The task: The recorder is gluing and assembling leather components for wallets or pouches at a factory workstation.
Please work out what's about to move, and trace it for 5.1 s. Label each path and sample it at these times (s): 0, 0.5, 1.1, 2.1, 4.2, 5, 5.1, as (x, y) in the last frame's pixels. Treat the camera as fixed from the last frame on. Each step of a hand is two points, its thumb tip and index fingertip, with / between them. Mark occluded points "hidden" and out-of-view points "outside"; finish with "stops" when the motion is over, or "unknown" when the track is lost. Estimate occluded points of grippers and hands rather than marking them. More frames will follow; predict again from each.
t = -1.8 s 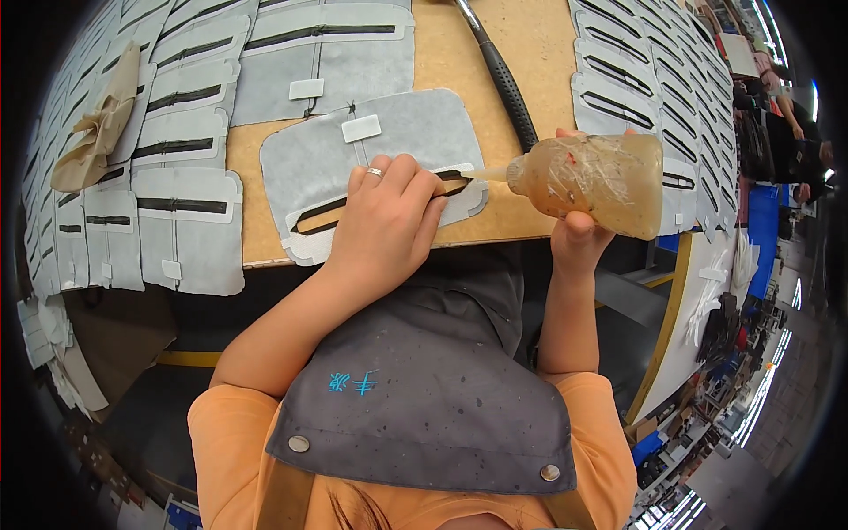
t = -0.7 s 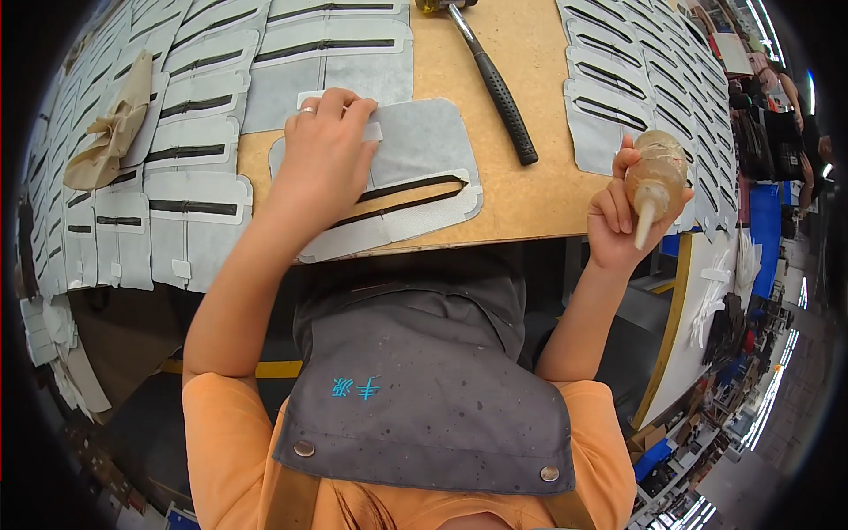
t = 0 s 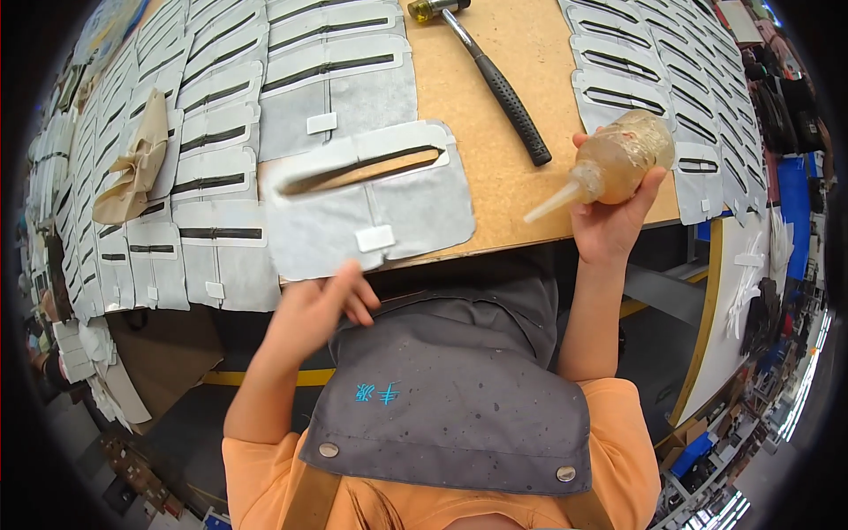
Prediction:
amber glue squeeze bottle: (617, 159) (567, 136) (558, 148) (548, 110) (537, 21) stops
gray slotted leather panel: (368, 199) (386, 200) (390, 199) (394, 200) (637, 161) stops
gray slotted leather panel: hidden hidden hidden hidden outside (406, 147) (398, 188)
left hand: (357, 270)/(367, 286) (418, 174)/(416, 161) (423, 174)/(420, 163) (424, 174)/(422, 165) outside (368, 230)/(402, 196) (386, 277)/(411, 246)
right hand: (665, 171)/(601, 128) (553, 157)/(560, 109) (520, 189)/(559, 103) (528, 140)/(547, 87) (541, 207)/(542, 200) (515, 146)/(487, 149) (510, 136)/(478, 143)

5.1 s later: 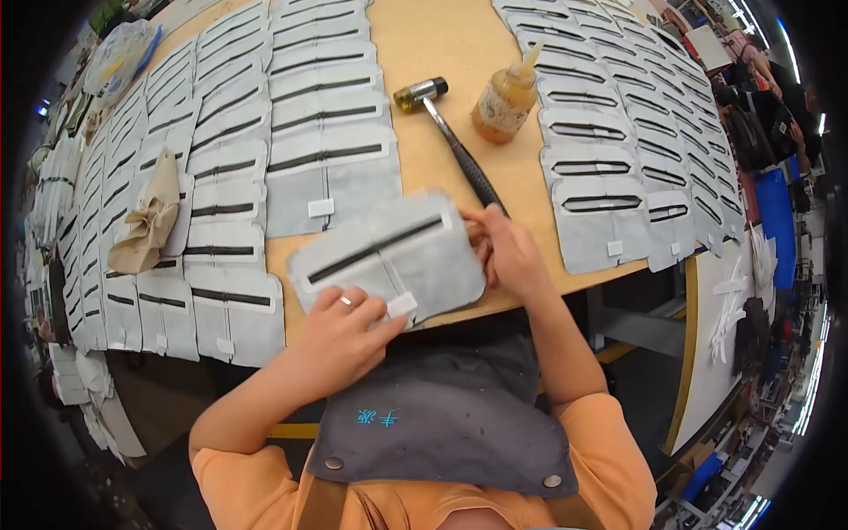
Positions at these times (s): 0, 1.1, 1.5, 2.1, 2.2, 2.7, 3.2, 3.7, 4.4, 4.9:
gray slotted leather panel: (387, 266) (385, 278) (383, 281) (389, 283) (387, 283) (384, 285) (386, 284) (386, 282) (379, 283) (378, 282)
left hand: (377, 342)/(398, 317) (423, 275)/(434, 240) (424, 263)/(439, 231) (316, 283)/(315, 254) (317, 278)/(317, 254) (314, 273)/(314, 257) (315, 268)/(312, 250) (325, 267)/(318, 246) (396, 279)/(391, 248) (403, 251)/(418, 236)
right hand: (483, 216)/(457, 221) (465, 250)/(458, 230) (473, 262)/(458, 240) (360, 312)/(338, 293) (361, 310)/(338, 289) (359, 307)/(333, 288) (364, 305)/(327, 290) (405, 233)/(385, 208) (438, 238)/(432, 215) (442, 244)/(431, 229)

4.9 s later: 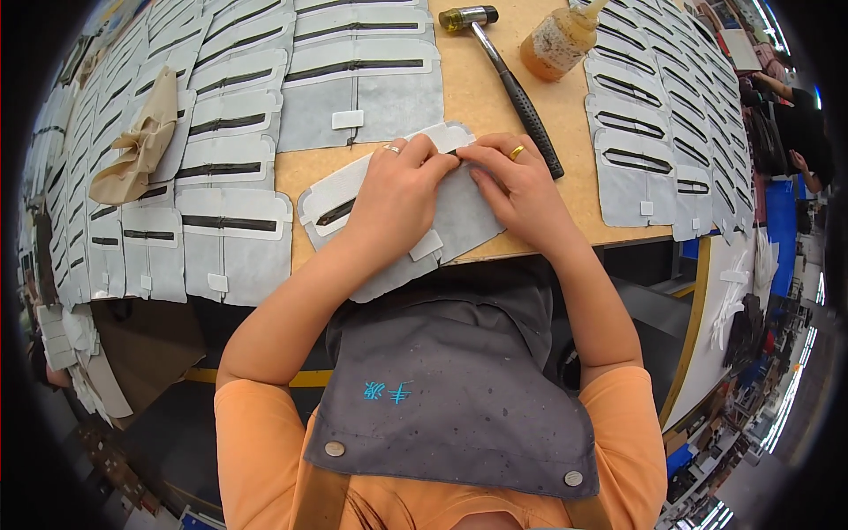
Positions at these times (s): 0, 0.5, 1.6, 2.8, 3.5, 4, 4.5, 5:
black-handled mallet: (506, 77) (506, 77) (506, 77) (506, 77) (506, 77) (519, 101) (464, 233) (485, 69)
left hand: (433, 178)/(452, 162) (401, 198)/(418, 175) (372, 220)/(390, 198) (356, 232)/(365, 211) (324, 263)/(331, 243) (374, 263)/(396, 238) (380, 263)/(397, 238) (372, 182)/(365, 167)
right hand: (478, 173)/(468, 155) (461, 185)/(450, 153) (427, 208)/(410, 198) (404, 223)/(387, 204) (426, 185)/(405, 172) (513, 120)/(498, 69) (479, 247)/(425, 201) (483, 74)/(477, 43)

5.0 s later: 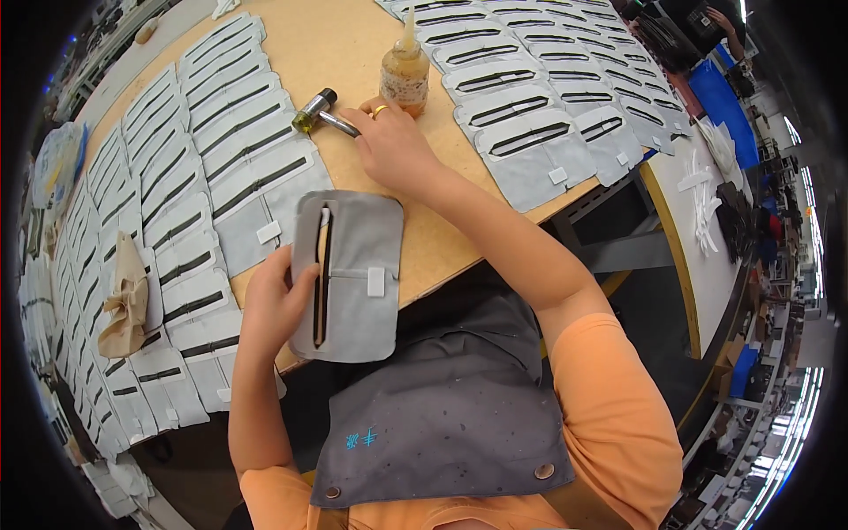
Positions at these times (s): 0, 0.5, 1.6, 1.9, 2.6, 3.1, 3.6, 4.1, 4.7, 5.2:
black-handled mallet: (360, 134) (369, 140) (369, 140) (369, 140) (369, 140) (369, 140) (369, 140) (369, 140) (359, 133) (411, 156)
gray slotted leather panel: (346, 276) (317, 256) (323, 253) (325, 257) (325, 260) (328, 259) (328, 261) (333, 257) (333, 256) (330, 251)
left hand: (312, 270)/(303, 260) (358, 283)/(354, 266) (351, 279)/(356, 257) (350, 293)/(362, 270) (333, 301)/(336, 283) (336, 314)/(345, 289) (333, 314)/(342, 285) (330, 320)/(329, 298) (321, 336)/(316, 329) (358, 319)/(358, 302)
right hand: (361, 139)/(344, 115) (391, 242)/(382, 231) (388, 265)/(374, 240) (412, 258)/(388, 244) (369, 283)/(350, 275) (378, 293)/(358, 290) (416, 256)/(393, 247) (369, 297)/(344, 286) (366, 164)/(350, 148) (442, 194)/(399, 153)

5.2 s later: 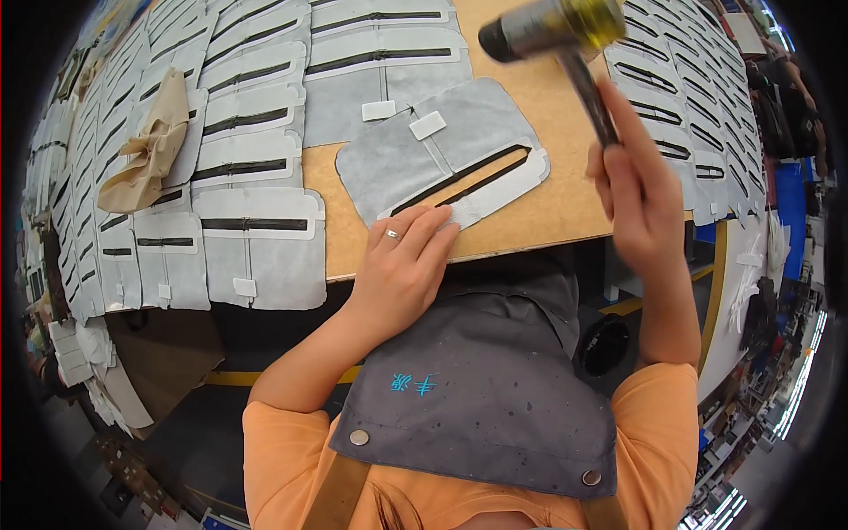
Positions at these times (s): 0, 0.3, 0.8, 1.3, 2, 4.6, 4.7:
amber glue squeeze bottle: (588, 35) (588, 35) (588, 35) (583, 38) (648, 138) (620, 234) (620, 234)
black-handled mallet: (596, 113) (568, 192) (551, 91) (541, 63) stops
gray slotted leather panel: (441, 162) (443, 163) (444, 160) (421, 175) stops
left hand: (439, 248)/(453, 230) (441, 250)/(455, 228) (431, 247)/(447, 226) (421, 231)/(432, 196) (466, 229)/(468, 204) (475, 208)/(470, 206) (475, 209)/(469, 206)
right hand: (605, 165)/(586, 103) (586, 232)/(551, 182) (548, 117)/(536, 60) (595, 55)/(564, 22) (685, 165)/(638, 108) (588, 273)/(664, 197) (588, 274)/(664, 197)

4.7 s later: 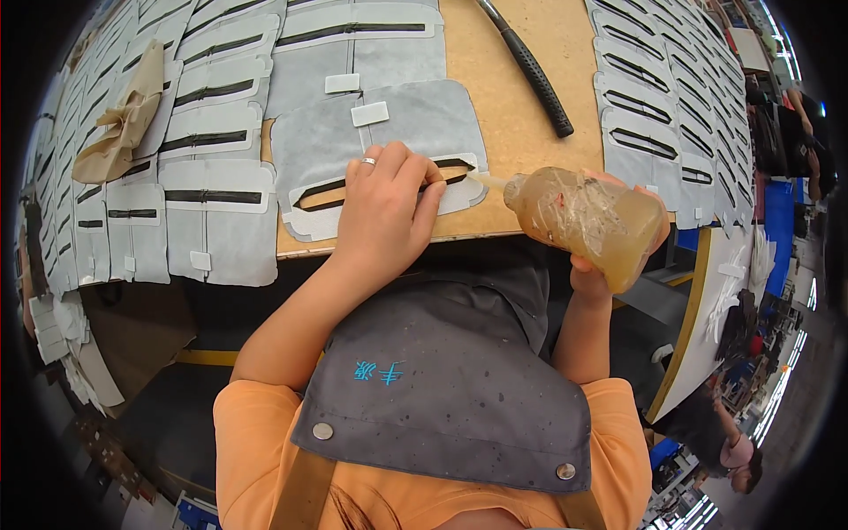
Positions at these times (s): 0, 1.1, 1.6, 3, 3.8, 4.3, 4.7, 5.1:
amber glue squeeze bottle: (586, 223) (597, 159) (590, 153) (582, 154) (664, 169) (582, 131) (569, 133) (560, 147)
gray slotted leather panel: (378, 159) (381, 159) (380, 160) (379, 155) (328, 65) (351, 159) (357, 168) (356, 169)
left hand: (434, 190)/(427, 186) (434, 188)/(431, 184) (433, 187)/(431, 183) (352, 123)/(355, 95) (298, 93)/(301, 104) (402, 171)/(399, 157) (408, 151)/(404, 135) (408, 153)/(407, 137)
right hand: (549, 264)/(641, 188) (597, 182)/(632, 126) (580, 185)/(627, 116) (533, 190)/(622, 116) (699, 190)/(665, 138) (599, 143)/(582, 110) (570, 154)/(575, 107) (544, 176)/(572, 122)

